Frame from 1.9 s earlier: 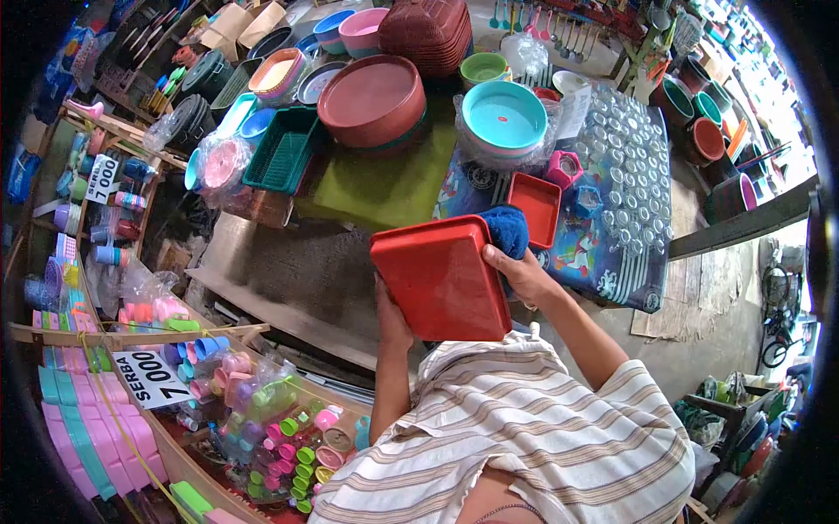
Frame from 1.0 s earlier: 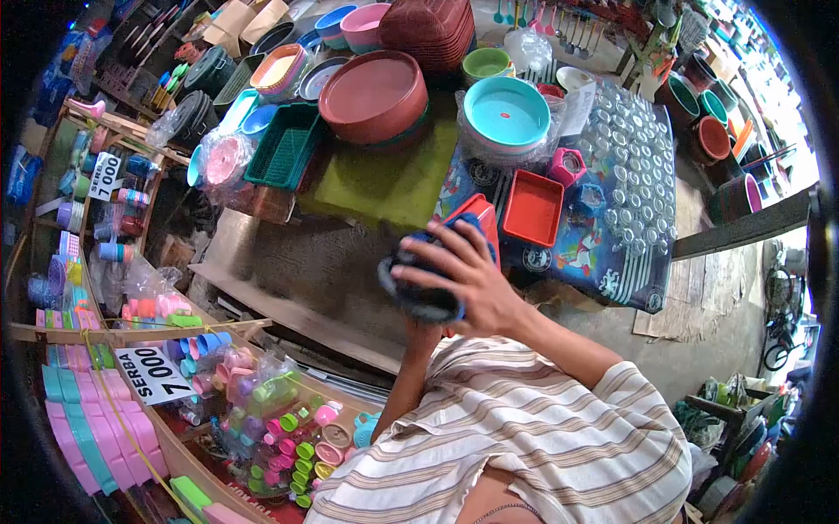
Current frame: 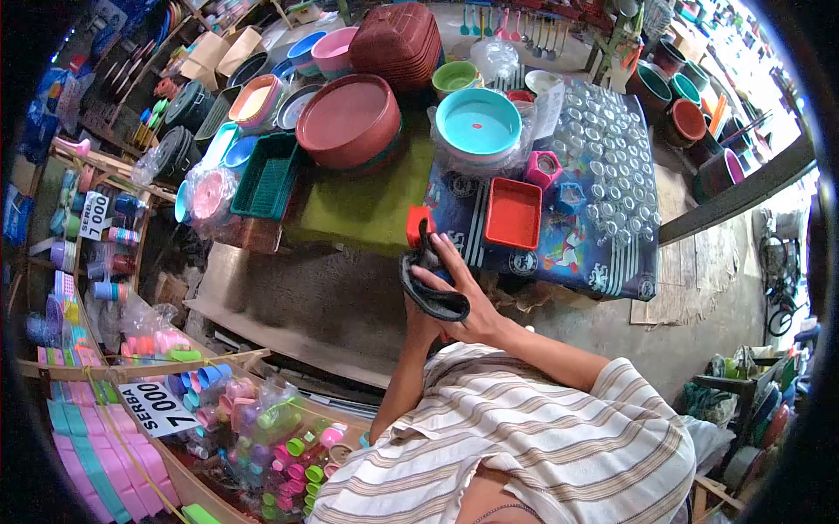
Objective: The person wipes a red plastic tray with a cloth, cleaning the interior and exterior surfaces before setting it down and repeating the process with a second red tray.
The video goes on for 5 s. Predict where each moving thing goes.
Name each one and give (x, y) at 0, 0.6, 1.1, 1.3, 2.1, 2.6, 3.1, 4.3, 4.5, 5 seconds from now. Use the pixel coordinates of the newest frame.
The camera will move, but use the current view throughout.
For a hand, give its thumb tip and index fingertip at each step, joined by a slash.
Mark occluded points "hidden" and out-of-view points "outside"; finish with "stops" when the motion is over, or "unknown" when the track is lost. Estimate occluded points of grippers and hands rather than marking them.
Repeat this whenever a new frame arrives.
red rectangular plastic tray: (421, 236) (431, 226) (469, 233) (418, 227) (445, 227) (438, 226) (485, 270) (392, 251) (442, 279) (443, 236)
blue and black cleaning cloth: (434, 282) (447, 280) (459, 244) (449, 285) (459, 280) (452, 264) (444, 234) (468, 261) (498, 202) (510, 249)
left hand: (429, 275)/(437, 261) (412, 238)/(445, 234) (455, 252)/(458, 223) (389, 236)/(412, 217) (411, 253)/(443, 235) (389, 249)/(418, 225) (433, 274)/(442, 248) (352, 261)/(374, 237) (386, 257)/(413, 239) (415, 231)/(446, 217)
right hand: (429, 311)/(412, 270) (446, 308)/(440, 264) (455, 284)/(451, 242) (454, 326)/(436, 280) (460, 323)/(432, 273) (465, 307)/(429, 262) (453, 275)/(426, 220) (473, 292)/(452, 263) (491, 234)/(476, 197) (511, 287)/(493, 239)

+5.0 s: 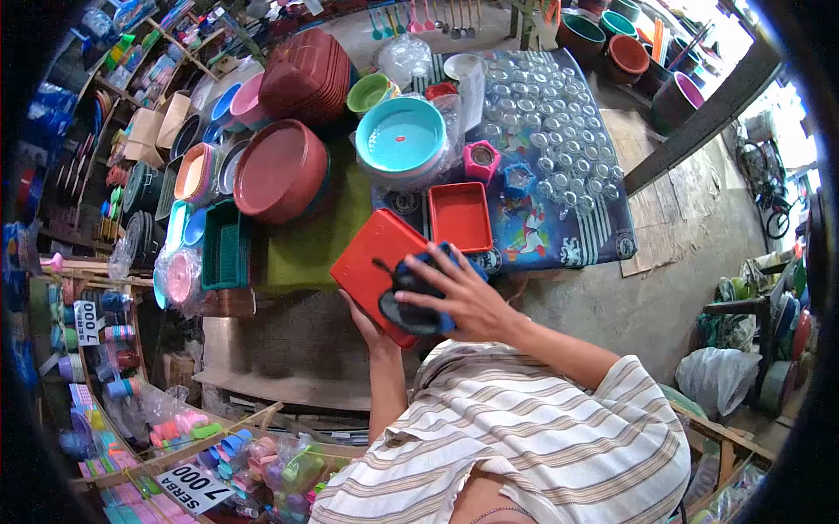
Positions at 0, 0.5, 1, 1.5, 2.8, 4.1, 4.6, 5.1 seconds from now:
red rectangular plastic tray: (385, 271) (443, 258) (491, 255) (461, 220) stops
red rectangular plastic tray: hidden hidden hidden hidden (386, 308) (425, 326) (419, 328) (394, 345)
blue and black cleaning cloth: (425, 295) (514, 206) (539, 223) (503, 216) (442, 319) (430, 303) (423, 306) (399, 323)
left hand: (343, 289)/(370, 264) (407, 279)/(399, 265) (469, 264)/(467, 242) (439, 233)/(435, 218) (424, 335)/(427, 337) (419, 339)/(418, 342) (418, 338)/(416, 343) (373, 360)/(383, 349)
right hand: (440, 328)/(399, 295) (512, 201)/(506, 204) (524, 226)/(523, 230) (491, 221)/(501, 230) (440, 322)/(446, 319) (434, 307)/(438, 291) (427, 313)/(430, 297) (398, 327)/(398, 322)

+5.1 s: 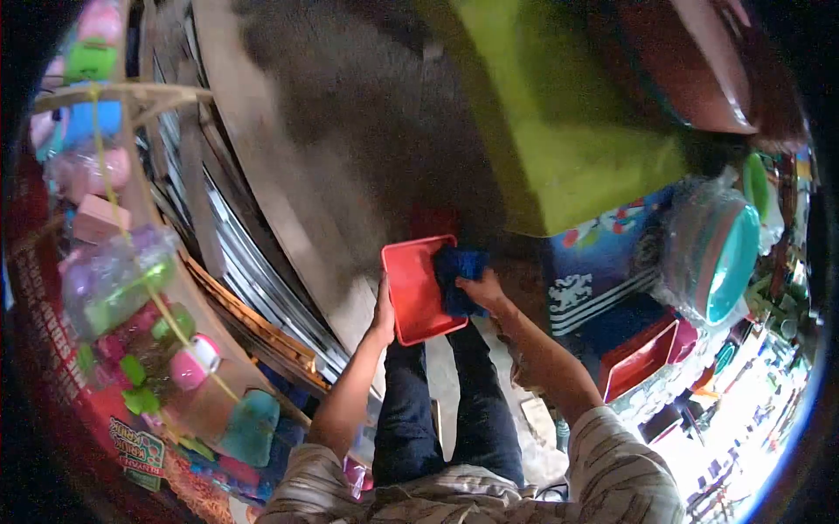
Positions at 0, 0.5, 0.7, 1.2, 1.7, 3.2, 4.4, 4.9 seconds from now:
red rectangular plastic tray: (423, 290) (504, 366) (529, 426) (594, 444) (583, 482) (587, 440) (610, 479) (564, 471)
blue and black cleaning cloth: (460, 276) (616, 349) (645, 469) outside outside hidden hidden outside
left hand: (383, 274)/(406, 268) (458, 399)/(453, 344) (517, 502)/(516, 429) outside/(596, 517) outside outside/(546, 522) outside unknown
right hand: (456, 281)/(458, 268) (588, 366)/(629, 338) (602, 480)/(686, 458) unknown

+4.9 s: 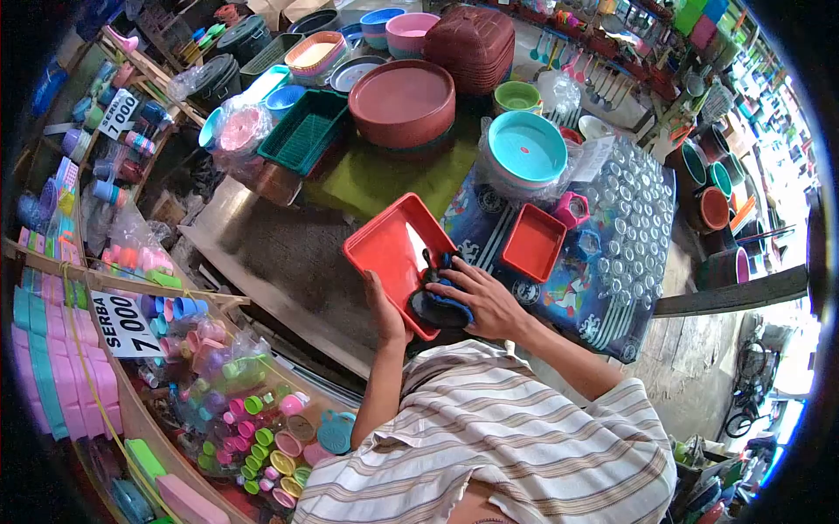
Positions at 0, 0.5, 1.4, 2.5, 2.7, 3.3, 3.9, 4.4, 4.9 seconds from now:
red rectangular plastic tray: (405, 263) (460, 294) (511, 270) (536, 248) (523, 247) (503, 259) (513, 255) (472, 260) (481, 266)
blue and black cleaning cloth: (443, 296) (475, 237) (545, 275) (514, 279) (496, 297) (486, 291) (504, 275) (518, 313) (482, 337)
left hand: (362, 275)/(385, 255) (422, 276)/(441, 267) (501, 285)/(497, 258) (478, 270)/(488, 257) (460, 264)/(475, 257) (467, 289)/(476, 266) (515, 292)/(500, 255) (417, 260)/(443, 249) (423, 264)/(463, 257)
right hand: (461, 321)/(431, 280) (486, 259)/(470, 225) (508, 287)/(517, 260) (500, 312)/(508, 259) (490, 327)/(493, 273) (472, 322)/(482, 270) (500, 301)/(508, 256) (509, 340)/(515, 290) (474, 364)/(463, 320)

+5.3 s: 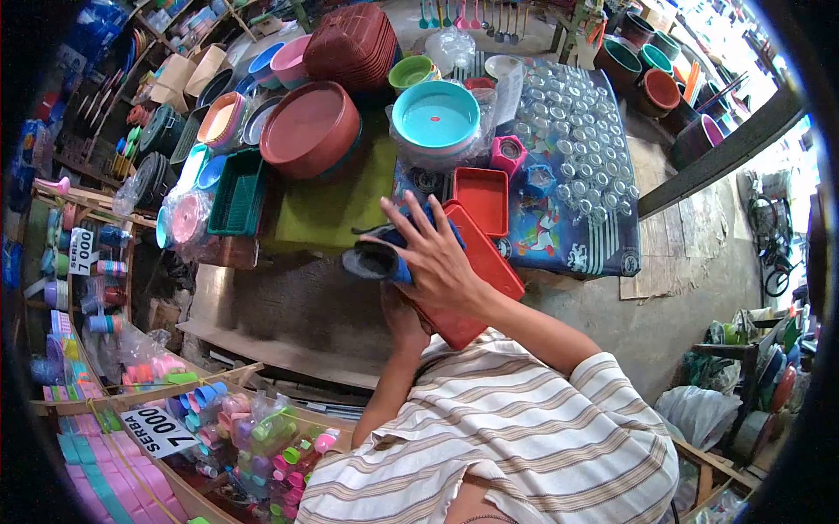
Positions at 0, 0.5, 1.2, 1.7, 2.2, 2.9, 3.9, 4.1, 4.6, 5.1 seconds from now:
red rectangular plastic tray: (468, 276) (393, 267) (397, 262) (446, 285) (496, 254) (484, 204) stops
blue and black cleaning cloth: (391, 252) (432, 261) (446, 252) (454, 240) (545, 226) (530, 205) (496, 224) (471, 253) (440, 293) (428, 298)
left hand: (401, 277)/(397, 257) (341, 275)/(367, 251) (342, 271)/(363, 251) (417, 256)/(422, 245) (487, 232)/(482, 237) (464, 204)/(460, 191) (462, 226)/(448, 207) (449, 262)/(438, 250) (424, 328)/(422, 328) (416, 329)/(422, 328)
right hand: (397, 278)/(363, 230) (443, 295)/(411, 245) (455, 278)/(431, 233) (470, 269)/(441, 221) (533, 233)/(527, 235) (517, 211)/(520, 214) (492, 233)/(490, 231) (471, 256)/(468, 254) (439, 295)/(437, 293) (424, 303)/(433, 296)

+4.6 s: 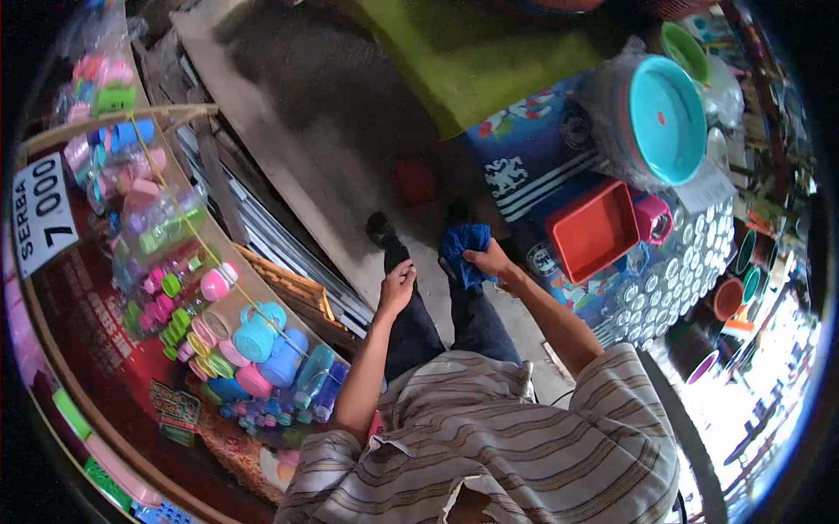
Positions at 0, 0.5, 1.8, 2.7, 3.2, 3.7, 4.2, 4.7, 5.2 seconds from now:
red rectangular plastic tray: (416, 181) (416, 181) (411, 181) (399, 210) (350, 231) (273, 292) (355, 317) (314, 321) (334, 329)
blue and black cleaning cloth: (464, 252) (440, 209) (439, 171) (428, 191) (402, 207) (260, 232) (194, 372) (228, 320) (262, 315)
left hand: (414, 268)/(411, 260) (399, 223)/(404, 226) (398, 196)/(393, 195) (388, 228)/(383, 224) (309, 237)/(336, 227) (215, 294)/(247, 243) (262, 323)/(283, 269) (257, 335)/(289, 290) (260, 332)/(286, 277)
right hand: (462, 255)/(461, 244) (432, 213)/(445, 210) (427, 182)/(445, 171) (418, 197)/(428, 179) (392, 201)/(392, 197) (294, 281)/(254, 206) (255, 399)/(154, 362) (241, 351)/(218, 314) (293, 352)/(255, 313)

